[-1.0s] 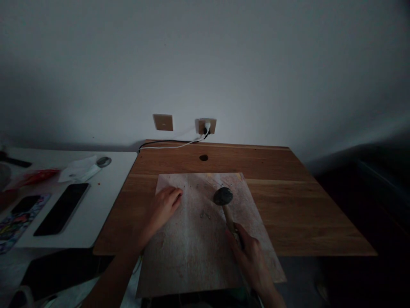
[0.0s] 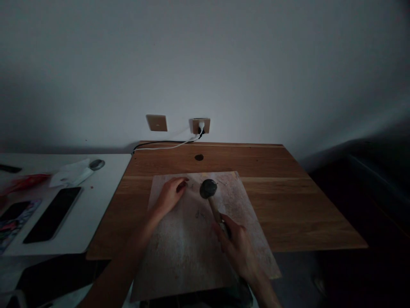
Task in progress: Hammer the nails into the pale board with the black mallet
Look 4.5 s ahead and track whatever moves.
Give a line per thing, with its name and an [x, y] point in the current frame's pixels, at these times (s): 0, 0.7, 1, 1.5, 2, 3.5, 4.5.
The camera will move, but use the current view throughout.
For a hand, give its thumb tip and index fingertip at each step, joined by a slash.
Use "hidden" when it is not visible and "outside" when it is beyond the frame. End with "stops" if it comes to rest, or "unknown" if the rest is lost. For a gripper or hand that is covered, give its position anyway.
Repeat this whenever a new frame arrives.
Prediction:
black mallet: [217, 214] [199, 202] [202, 206] [225, 216] [225, 216] [223, 216] [189, 204]
small metal nail: [197, 215] [198, 214] [199, 213] [200, 213] hidden [183, 185] hidden
left hand: [183, 187]/[189, 183] [182, 189]/[187, 177] [181, 188]/[187, 177] [193, 219]/[199, 223] [192, 213]/[198, 214] [179, 187]/[183, 186] [173, 188]/[178, 177]
right hand: [214, 222]/[212, 220] [196, 208]/[195, 208] [200, 212]/[199, 213] [222, 224]/[221, 222] [223, 224]/[221, 223] [221, 222]/[218, 223] [186, 210]/[185, 208]

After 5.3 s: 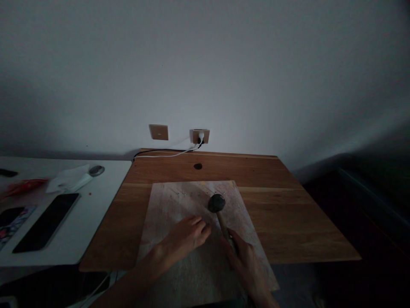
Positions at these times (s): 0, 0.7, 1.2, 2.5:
black mallet: [224, 228] [223, 228] [183, 212] [221, 235]
left hand: [201, 230]/[206, 233] [170, 196]/[172, 196] [168, 197]/[170, 188] [146, 235]/[146, 223]
right hand: [224, 237]/[221, 234] [220, 235]/[217, 234] [179, 218]/[178, 220] [225, 240]/[220, 251]

